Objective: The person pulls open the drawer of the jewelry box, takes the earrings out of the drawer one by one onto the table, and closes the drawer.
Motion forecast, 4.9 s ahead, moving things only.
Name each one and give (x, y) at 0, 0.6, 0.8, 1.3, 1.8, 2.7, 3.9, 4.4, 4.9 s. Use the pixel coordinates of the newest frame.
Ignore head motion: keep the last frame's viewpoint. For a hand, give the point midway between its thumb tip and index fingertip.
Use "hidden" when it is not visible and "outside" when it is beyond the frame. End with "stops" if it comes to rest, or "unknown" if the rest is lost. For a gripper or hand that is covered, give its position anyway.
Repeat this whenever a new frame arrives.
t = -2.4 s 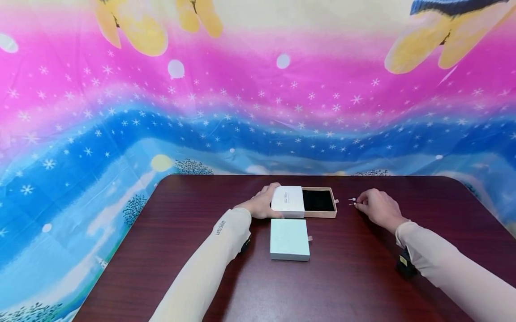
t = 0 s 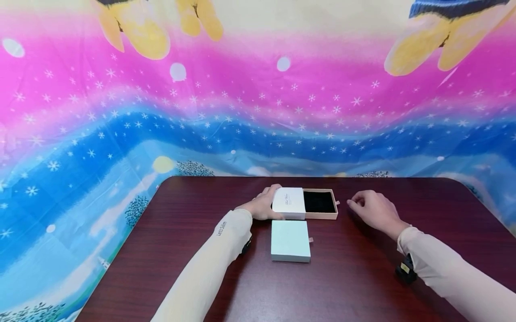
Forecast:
right hand: (353, 204) (349, 205) (346, 206) (343, 204) (341, 202) (340, 205) stops

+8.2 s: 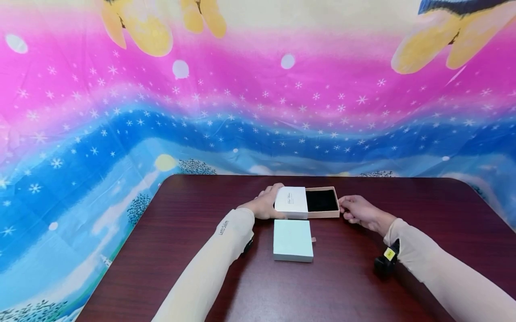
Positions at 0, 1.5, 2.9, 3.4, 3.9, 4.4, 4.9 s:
right hand: (342, 205) (338, 204) (337, 204) (338, 205) (335, 205) (333, 205) (331, 205)

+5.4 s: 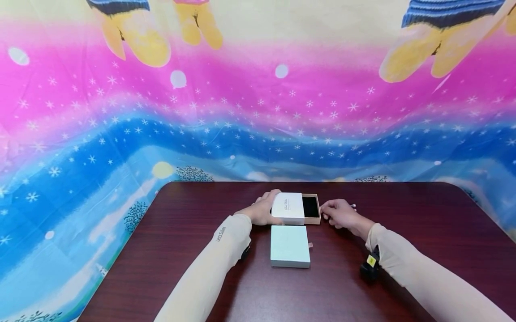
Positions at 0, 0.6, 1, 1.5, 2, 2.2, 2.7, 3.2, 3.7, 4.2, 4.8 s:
right hand: (324, 209) (321, 209) (320, 209) (317, 209) (314, 209) (313, 210) stops

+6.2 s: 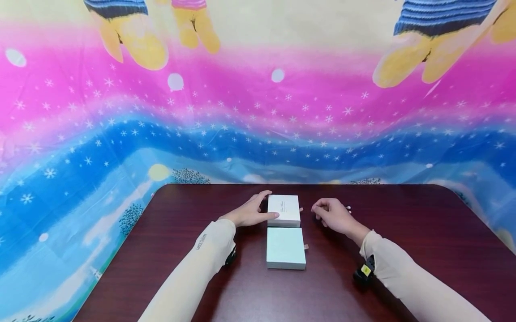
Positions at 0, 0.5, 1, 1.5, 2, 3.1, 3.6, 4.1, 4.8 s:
left hand: (277, 202) (272, 204) (272, 208) (270, 212) (274, 220) (278, 237) (280, 238) (282, 239) (281, 245)
right hand: (316, 210) (317, 215) (317, 221) (319, 225) (317, 234) (313, 246) (310, 248) (309, 247) (310, 252)

